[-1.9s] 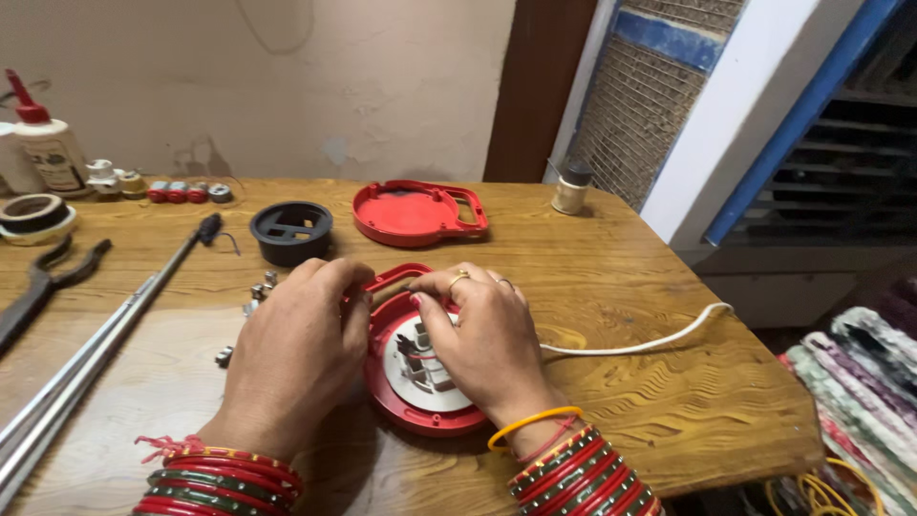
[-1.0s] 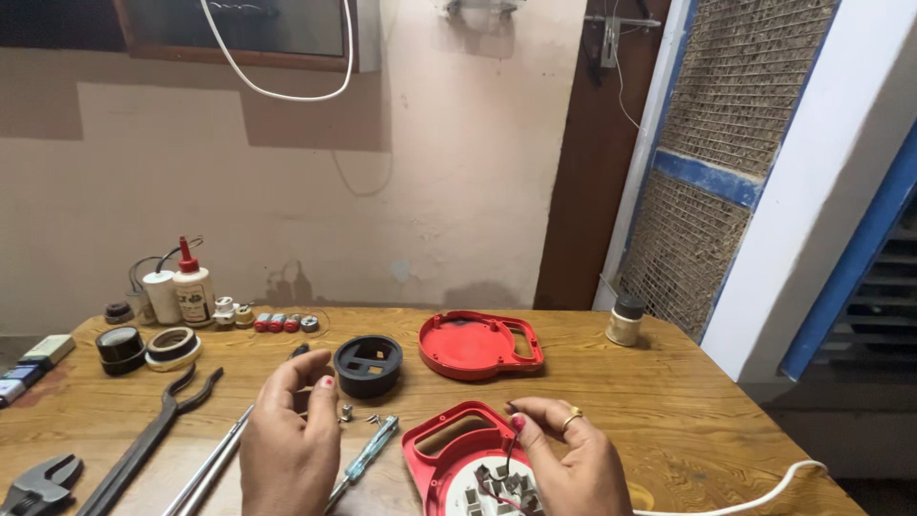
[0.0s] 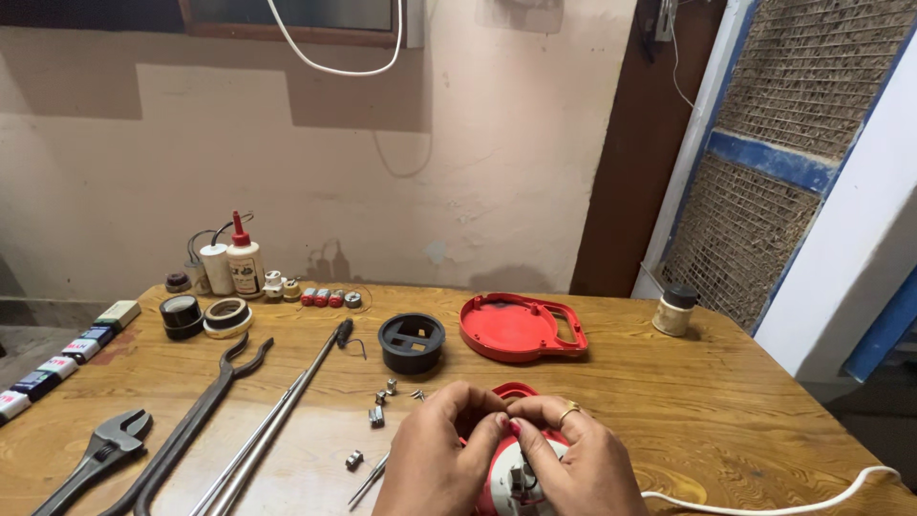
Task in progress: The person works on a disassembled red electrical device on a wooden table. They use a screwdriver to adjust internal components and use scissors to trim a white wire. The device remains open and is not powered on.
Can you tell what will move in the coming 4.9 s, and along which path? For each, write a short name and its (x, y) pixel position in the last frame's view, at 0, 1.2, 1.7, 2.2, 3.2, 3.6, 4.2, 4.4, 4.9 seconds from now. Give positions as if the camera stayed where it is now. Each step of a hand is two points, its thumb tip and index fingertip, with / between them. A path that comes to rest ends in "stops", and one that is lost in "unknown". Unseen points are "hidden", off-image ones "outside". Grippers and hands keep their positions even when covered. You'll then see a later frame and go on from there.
short thin black wire: (519, 447) (521, 445) hidden hidden (577, 464) (613, 476) stops
left hand: (499, 416)/(496, 404) (494, 422)/(491, 422) (497, 428)/(482, 420) (511, 414)/(487, 408) (569, 433)/(548, 421) (604, 453)/(584, 441) (610, 460)/(591, 451) (615, 465)/(593, 455) (615, 467)/(594, 458)
right hand: (525, 427)/(518, 405) (526, 432)/(515, 414) (518, 438)/(513, 421) (528, 442)/(527, 430) (591, 441)/(587, 434) (627, 463)/(622, 428) outside outside outside

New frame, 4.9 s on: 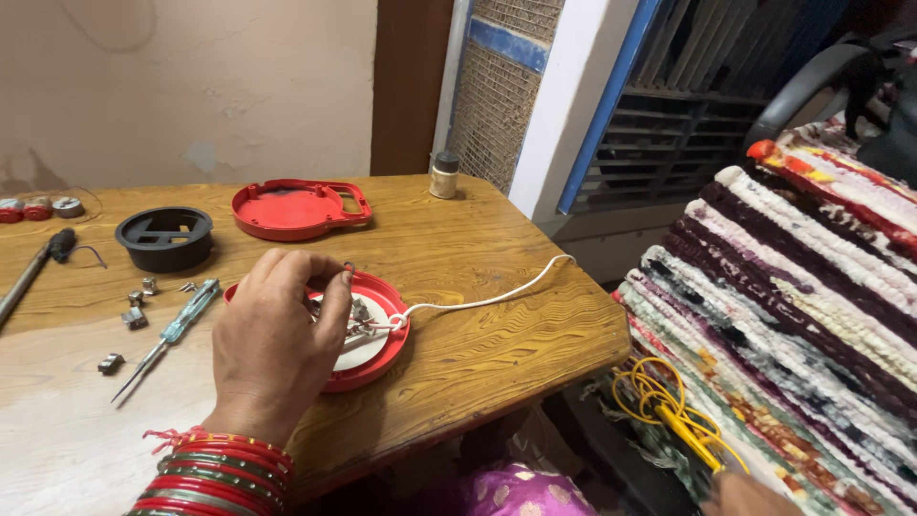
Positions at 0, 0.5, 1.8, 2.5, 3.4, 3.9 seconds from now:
black-handled scissors with red pivot: hidden (754, 422) (221, 182) (234, 216) (264, 205) (207, 184)
short thin black wire: (351, 284) (337, 289) (224, 222) hidden hidden hidden
left hand: (347, 277)/(331, 277) (338, 277)/(325, 277) (242, 247)/(241, 256) (191, 234)/(228, 233) (212, 246)/(238, 239) (197, 230)/(193, 223)
right hand: (702, 503)/(719, 496) (780, 374)/(788, 389) (316, 175)/(304, 179) (244, 231)/(232, 222) (269, 228)/(259, 217) (236, 252)/(224, 228)

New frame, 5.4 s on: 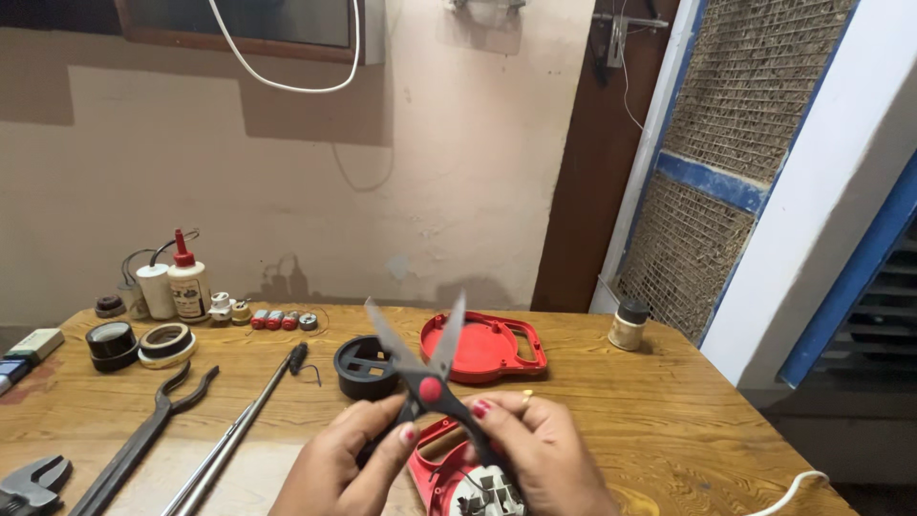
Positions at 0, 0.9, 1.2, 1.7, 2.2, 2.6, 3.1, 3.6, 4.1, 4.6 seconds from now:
black-handled scissors with red pivot: (430, 390) (444, 402) (389, 409) (329, 383) (365, 391) (386, 398) (413, 395) (412, 417) (397, 430) (389, 442)
left hand: (411, 431)/(416, 397) (407, 419)/(385, 382) (401, 408)/(365, 394) (350, 371)/(312, 383) (379, 397)/(347, 372) (393, 402)/(372, 367) (403, 425)/(395, 382) (433, 434)/(400, 376) (411, 432)/(392, 392) (390, 414)/(361, 342)
right hand: (478, 411)/(453, 417) (473, 430)/(451, 422) (426, 448)/(404, 432) (458, 423)/(451, 386) (491, 391)/(491, 376) (484, 399)/(458, 397) (488, 390)/(467, 385) (482, 393)/(468, 382) (472, 402)/(455, 387) (462, 404)/(445, 384)

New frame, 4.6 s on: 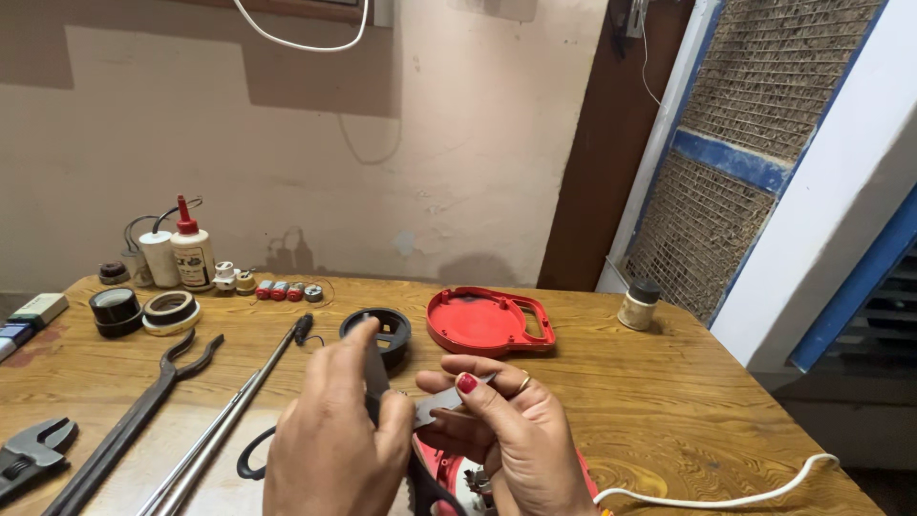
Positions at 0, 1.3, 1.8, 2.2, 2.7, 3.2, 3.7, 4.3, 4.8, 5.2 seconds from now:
black-handled scissors with red pivot: (397, 420) (422, 400) (433, 401) (431, 399) (420, 394) (443, 389) (438, 363) (467, 344) (464, 362) (460, 373)
left hand: (398, 392)/(368, 318) (449, 419)/(414, 360) (459, 406)/(403, 333) (438, 384)/(417, 369) (427, 385)/(409, 369) (437, 386)/(422, 375) (439, 370)/(423, 347) (456, 377)/(456, 341) (463, 402)/(465, 355) (474, 402)/(463, 325)
right hand: (472, 383)/(454, 363) (500, 369)/(484, 349) (507, 365)/(492, 350) (506, 360)/(487, 348) (528, 356)/(502, 337) (512, 362)/(495, 343) (488, 369)/(487, 351) (487, 355)/(486, 336) (512, 352)/(501, 338) (513, 351)/(500, 339)

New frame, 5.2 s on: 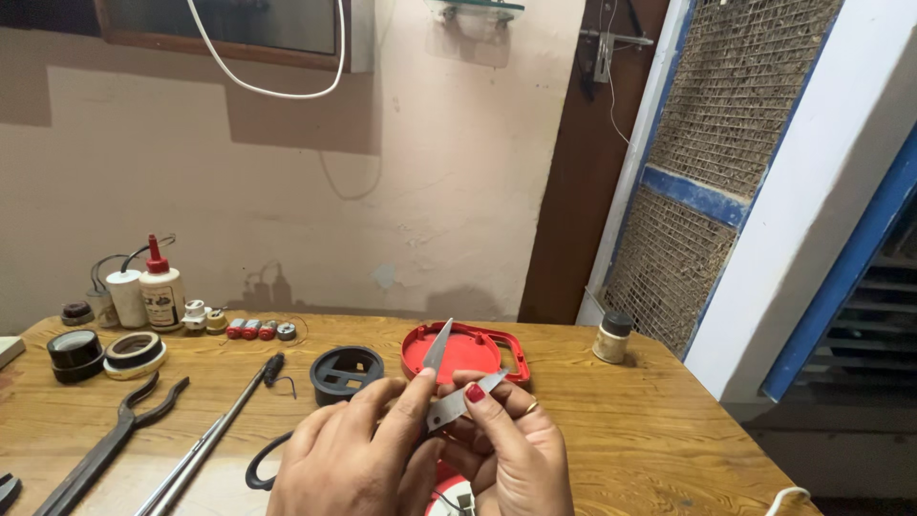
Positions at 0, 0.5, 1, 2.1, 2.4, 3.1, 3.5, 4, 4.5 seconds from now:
black-handled scissors with red pivot: (423, 416) (420, 423) (391, 437) (406, 427) (402, 438) (359, 454) (361, 463) (370, 470) (367, 480)
short thin black wire: (447, 500) (447, 500) (447, 500) (447, 500) (447, 500) (447, 500) (451, 496) (456, 491) (460, 486)
left hand: (436, 446)/(424, 367) (432, 450)/(428, 380) (418, 439)/(386, 369) (416, 450)/(411, 393) (412, 456)/(404, 403) (375, 467)/(360, 440) (385, 472)/(367, 448) (397, 474)/(380, 456) (392, 489)/(384, 459)
right hand: (477, 391)/(465, 378) (479, 386)/(461, 378) (474, 393)/(458, 388) (492, 392)/(480, 392) (491, 393)/(483, 399) (461, 405)/(445, 405) (415, 493)/(421, 471) (431, 476)/(432, 463) (451, 452)/(443, 452)

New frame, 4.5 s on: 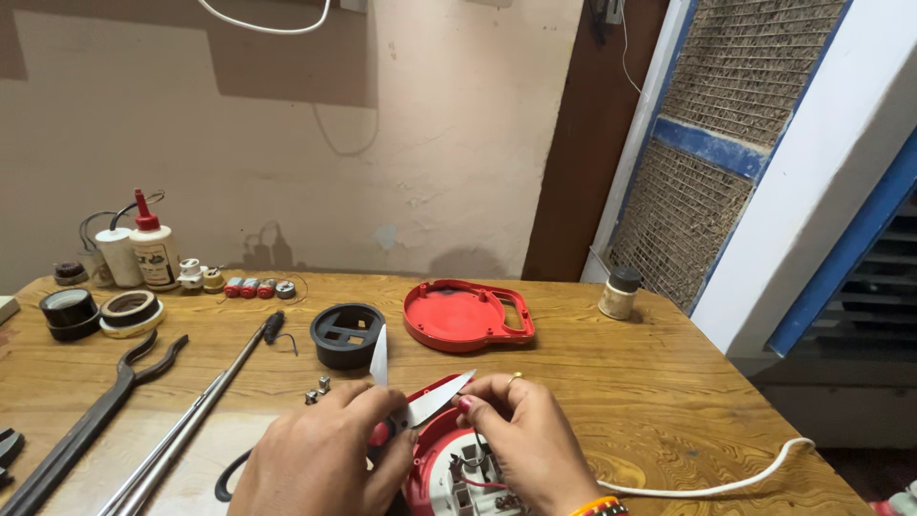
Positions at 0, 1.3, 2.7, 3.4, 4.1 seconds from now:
black-handled scissors with red pivot: (381, 429) (445, 428) (545, 412) (537, 411) (540, 405)
short thin black wire: (474, 434) (538, 423) (656, 416) (652, 418) (624, 409)
left hand: (407, 437)/(397, 408) (469, 429)/(450, 405) (572, 419)/(552, 397) (564, 418)/(543, 392) (570, 411)/(554, 379)
right hand: (464, 402)/(456, 403) (524, 390)/(517, 391) (660, 390)/(647, 384) (646, 380)/(634, 384) (624, 389)/(609, 387)

